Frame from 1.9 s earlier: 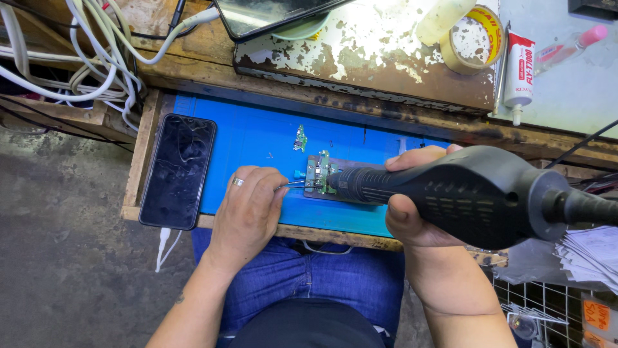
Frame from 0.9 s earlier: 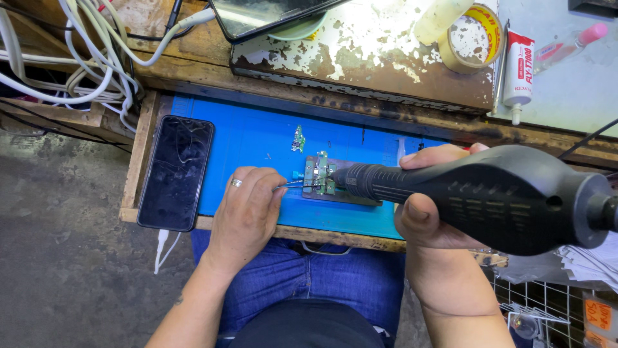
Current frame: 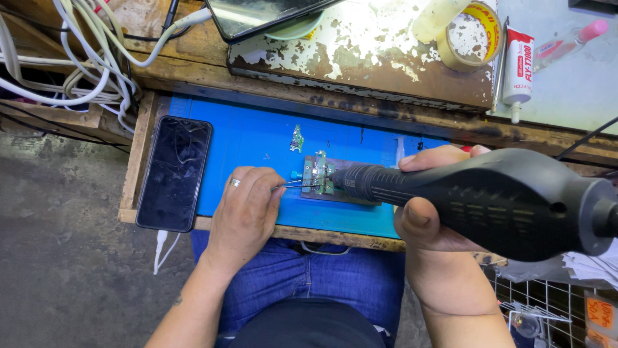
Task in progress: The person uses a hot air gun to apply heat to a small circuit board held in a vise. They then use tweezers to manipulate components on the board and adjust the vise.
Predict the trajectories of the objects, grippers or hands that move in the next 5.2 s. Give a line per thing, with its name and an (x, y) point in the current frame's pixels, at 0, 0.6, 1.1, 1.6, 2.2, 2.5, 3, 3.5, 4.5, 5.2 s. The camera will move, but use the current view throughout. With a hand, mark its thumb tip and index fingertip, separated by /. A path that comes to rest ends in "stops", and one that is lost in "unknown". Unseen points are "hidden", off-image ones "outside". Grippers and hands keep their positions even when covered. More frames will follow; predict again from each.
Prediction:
black hot air gun: (482, 201) (484, 202) (486, 203) (486, 204) (487, 204) (487, 205) (490, 209) (497, 204) (568, 229) (584, 239)
metal tweezers: (294, 183) (293, 183) (292, 183) (292, 183) (292, 183) (287, 183) (253, 180) (242, 177) (281, 212) (299, 208)
left hand: (283, 191)/(280, 179) (284, 191)/(280, 180) (283, 191)/(280, 179) (282, 192)/(279, 180) (282, 191)/(279, 182) (275, 191)/(269, 182) (231, 198)/(225, 189) (218, 197)/(211, 183) (257, 241)/(254, 230) (276, 226)/(277, 214)
right hand: (410, 209)/(482, 159) (414, 214)/(498, 161) (415, 212)/(481, 158) (415, 214)/(478, 167) (417, 216)/(490, 164) (421, 217)/(487, 169) (437, 223)/(514, 168) (526, 234)/(551, 188) outside outside

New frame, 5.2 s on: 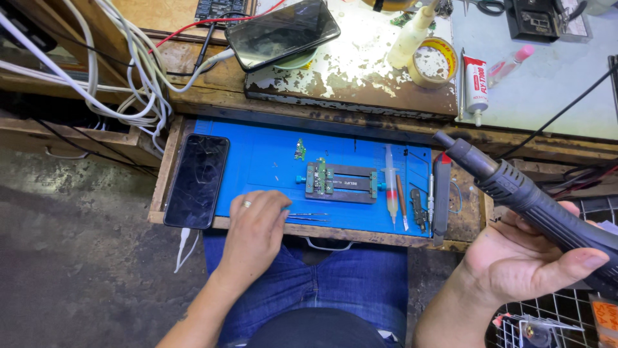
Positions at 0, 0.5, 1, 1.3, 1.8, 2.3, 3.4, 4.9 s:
black hot air gun: (536, 208) (532, 207) (525, 199) (525, 193) (530, 194) (569, 198) outside hidden
left hand: (286, 214)/(287, 204) (278, 204)/(275, 193) (274, 206)/(269, 198) (272, 206)/(268, 199) (269, 206)/(266, 199) (268, 208)/(263, 201) unknown
right hand: (595, 257)/(578, 226) (585, 253)/(572, 224) (582, 248)/(571, 216) (581, 243)/(562, 220) (584, 245)/(568, 219) (609, 248)/(601, 220) outside unknown

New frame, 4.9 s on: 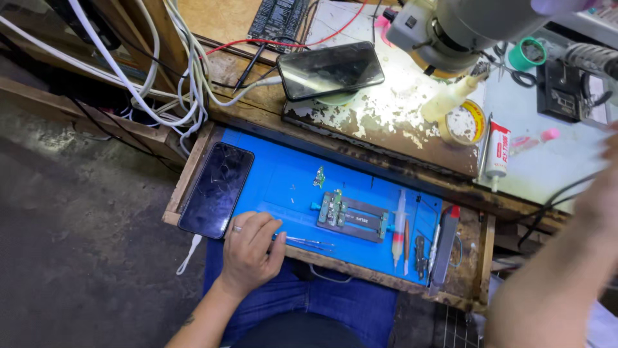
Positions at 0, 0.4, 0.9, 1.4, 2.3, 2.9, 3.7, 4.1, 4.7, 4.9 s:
long narrow green circuit board: (334, 208) (334, 208) (334, 208) (334, 208) (334, 208) (334, 208) (341, 197) (265, 179) (273, 178) (273, 178)
grey PCB vise with teal knobs: (353, 217) (355, 217) (353, 218) (357, 220) (363, 224) (364, 225) (334, 238) stops
left hand: (284, 231)/(280, 221) (277, 240)/(274, 227) (286, 233)/(287, 218) (314, 217)/(316, 207) (316, 219)/(320, 203) (309, 224)/(313, 200) (270, 253)/(270, 229) (262, 266)/(259, 241) (272, 277)/(270, 253) (269, 276)/(268, 252)

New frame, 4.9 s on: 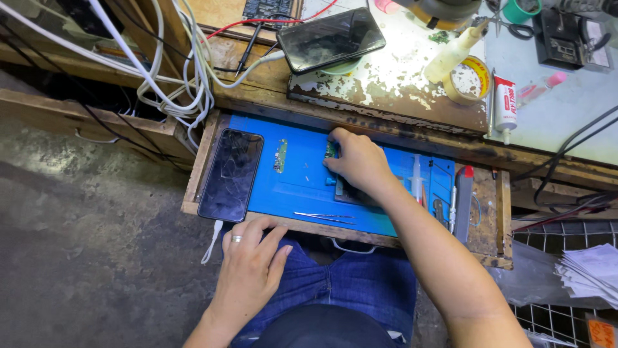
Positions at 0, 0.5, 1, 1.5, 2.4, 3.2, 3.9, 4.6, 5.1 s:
small triangular green circuit board: (331, 150) (366, 172) (354, 183) stops
grey PCB vise with teal knobs: (351, 192) (351, 192) (351, 192) (383, 179) (386, 172) (384, 178) (386, 178) (393, 171) (391, 168)
left hand: (289, 250)/(284, 227) (290, 250)/(285, 228) (295, 252)/(290, 229) (317, 229)/(315, 205) (335, 208)/(330, 180) (349, 199)/(352, 173) (350, 200)/(351, 175) (336, 211)/(334, 184) (336, 212)/(336, 185)
right hand: (325, 164)/(332, 141) (359, 189)/(366, 161) (346, 200)/(353, 172) (369, 206)/(372, 177) (361, 204)/(365, 191) (364, 204)/(364, 177) (384, 200)/(388, 182) (412, 211)/(411, 193) (405, 217)/(409, 199)

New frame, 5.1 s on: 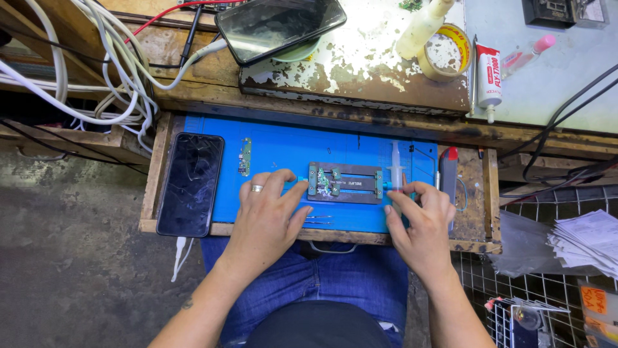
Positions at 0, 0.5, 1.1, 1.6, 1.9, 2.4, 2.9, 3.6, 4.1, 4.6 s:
left hand: (308, 213)/(305, 183) (308, 214)/(306, 185) (335, 200)/(328, 170) (336, 198)/(335, 173) (336, 199)/(334, 176) (335, 200)/(333, 185) (333, 200)/(333, 184) (316, 194)/(314, 165) (322, 194)/(322, 169) (323, 195)/(324, 168)

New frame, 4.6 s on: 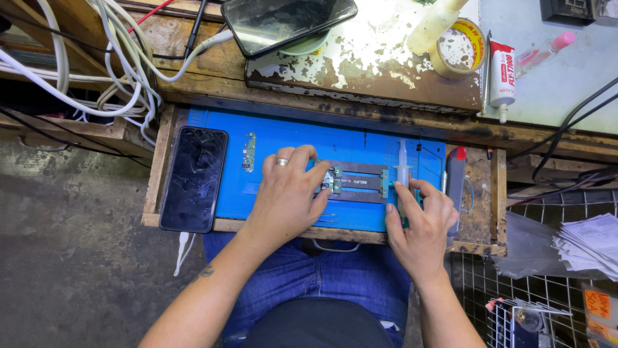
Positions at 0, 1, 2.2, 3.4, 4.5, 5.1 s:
right hand: (389, 209)/(398, 184) (389, 210)/(399, 183) (352, 212)/(353, 189) (352, 202)/(355, 182) (382, 204)/(395, 184) (378, 201)/(396, 179)

